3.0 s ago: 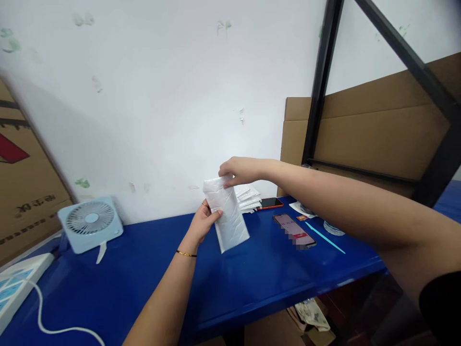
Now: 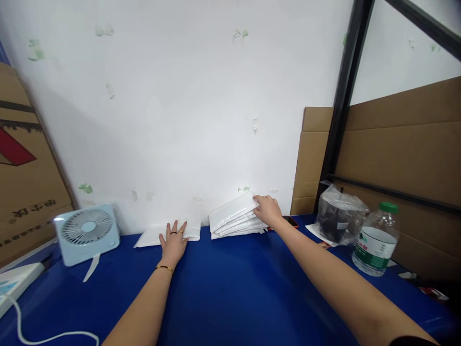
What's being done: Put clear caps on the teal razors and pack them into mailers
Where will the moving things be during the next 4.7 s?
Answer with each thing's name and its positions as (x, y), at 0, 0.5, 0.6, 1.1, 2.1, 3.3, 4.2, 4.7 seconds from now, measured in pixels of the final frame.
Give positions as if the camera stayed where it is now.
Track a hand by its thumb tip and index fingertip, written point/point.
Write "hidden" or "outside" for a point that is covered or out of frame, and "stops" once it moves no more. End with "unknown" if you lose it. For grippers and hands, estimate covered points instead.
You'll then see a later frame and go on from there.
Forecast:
white bubble mailer: (234, 207) (231, 240) (240, 246) (224, 255) (175, 231) (156, 268) stops
left hand: (188, 235)/(186, 222) (232, 257)/(229, 221) (231, 263)/(238, 234) (211, 267)/(224, 251) (176, 245)/(195, 223) (237, 253)/(235, 245) (229, 254)/(228, 257) (238, 257)/(234, 257)
right hand: (258, 207)/(254, 198) (239, 241)/(235, 245) (254, 245)/(250, 252) (291, 254)/(276, 252) (286, 263)/(274, 251) (261, 241)/(257, 236) (255, 250)/(255, 250) (258, 255)/(258, 252)

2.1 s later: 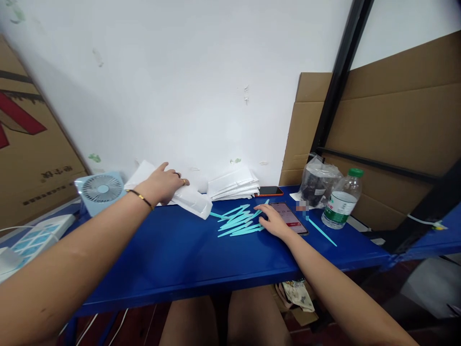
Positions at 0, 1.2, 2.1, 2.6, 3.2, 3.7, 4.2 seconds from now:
white bubble mailer: (171, 190) (158, 218) stops
left hand: (172, 200)/(187, 186) (224, 211)/(223, 206) (218, 212)/(218, 214) (224, 213)/(222, 214) (218, 209)/(218, 208) (226, 218)/(223, 221) (220, 209)/(218, 213)
right hand: (262, 217)/(254, 210) (246, 203)/(244, 200) (240, 209)/(241, 210) (241, 213)/(243, 212) (243, 214)/(245, 213) (240, 218)/(240, 217) (248, 213)/(248, 212)

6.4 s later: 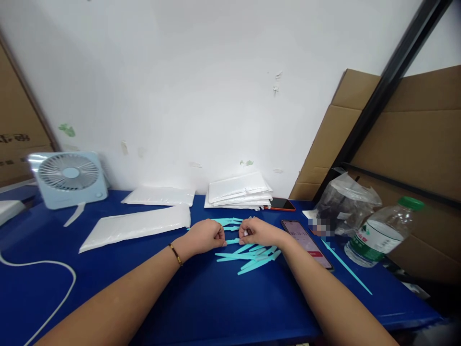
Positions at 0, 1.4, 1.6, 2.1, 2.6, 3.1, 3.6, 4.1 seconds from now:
teal razor: (259, 263) (259, 263) (259, 263) (259, 263) (259, 263) (259, 263) (259, 263) (237, 240)
teal razor: hidden (257, 258) (257, 258) (257, 258) (257, 258) (240, 244) (227, 228) hidden
left hand: (226, 242)/(220, 243) (235, 232)/(233, 227) (230, 230)/(221, 237) (234, 246)/(228, 244) (228, 232)/(222, 237) (237, 245)/(233, 243) (228, 234)/(224, 226) (230, 242)/(224, 244)
right hand: (241, 243)/(242, 240) (262, 241)/(261, 237) (254, 236)/(253, 234) (258, 254)/(256, 250) (253, 233)/(253, 232) (262, 250)/(261, 245) (272, 247)/(267, 236) (260, 246)/(258, 244)

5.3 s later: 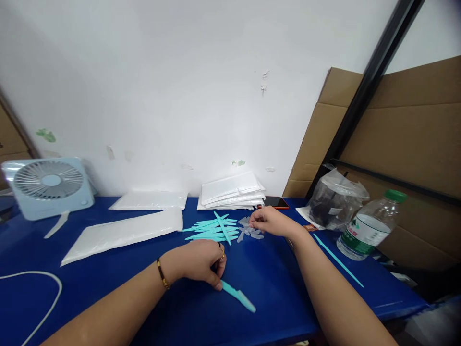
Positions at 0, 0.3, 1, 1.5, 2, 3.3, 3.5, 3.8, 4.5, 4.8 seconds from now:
teal razor: (229, 289) (225, 234) (225, 214) (237, 213) (238, 212) (231, 258) stops
teal razor: hidden hidden hidden hidden hidden hidden hidden (225, 219) (226, 219) (231, 228)
left hand: (223, 285)/(221, 273) (225, 238)/(219, 242) (215, 218)/(212, 220) (215, 221)/(211, 221) (216, 220)/(212, 221) (233, 243)/(227, 242) (225, 240)/(219, 242) (212, 221)/(215, 222) (211, 217)/(214, 219) (215, 227)/(218, 229)
right hand: (251, 226)/(252, 230) (240, 238)/(238, 235) (243, 205)/(239, 208) (240, 206)/(236, 209) (242, 205)/(235, 207) (249, 241)/(245, 240) (251, 239)/(246, 239) (258, 221)/(255, 221) (258, 224)/(255, 224) (255, 232)/(251, 232)

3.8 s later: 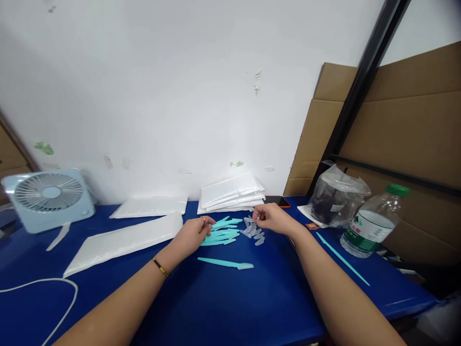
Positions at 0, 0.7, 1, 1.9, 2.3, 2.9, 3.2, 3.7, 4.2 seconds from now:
teal razor: (225, 222) (227, 222) (231, 232) (225, 278) stops
teal razor: hidden hidden hidden (221, 226) (224, 224) (220, 262) stops
clear razor cap: hidden hidden hidden (246, 216) (237, 218) (242, 261) stops
left hand: (212, 226)/(215, 226) (210, 221)/(214, 223) (215, 231)/(218, 232) (218, 229)/(218, 233) (219, 227)/(218, 233) (217, 240)/(219, 238) (212, 234)/(211, 241) (213, 228)/(212, 233) (216, 230)/(214, 235)
right hand: (258, 223)/(256, 223) (259, 226)/(256, 226) (256, 234)/(252, 235) (249, 217)/(249, 212) (242, 217)/(243, 214) (249, 234)/(248, 231) (251, 233)/(249, 232) (249, 228)/(245, 228) (246, 233)/(241, 234)

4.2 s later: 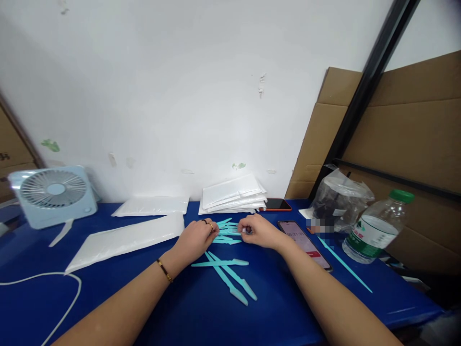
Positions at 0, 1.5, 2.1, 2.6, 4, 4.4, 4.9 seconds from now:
left hand: (217, 231)/(215, 236) (214, 230)/(215, 232) (220, 225)/(218, 231) (224, 236)/(223, 241) (224, 245)/(222, 246) (222, 244)/(224, 241) (225, 248)/(227, 241)
right hand: (247, 234)/(242, 235) (259, 223)/(256, 219) (245, 222)/(243, 220) (242, 235)/(239, 233) (244, 236)/(243, 237) (263, 235)/(259, 234) (251, 238)/(249, 238)

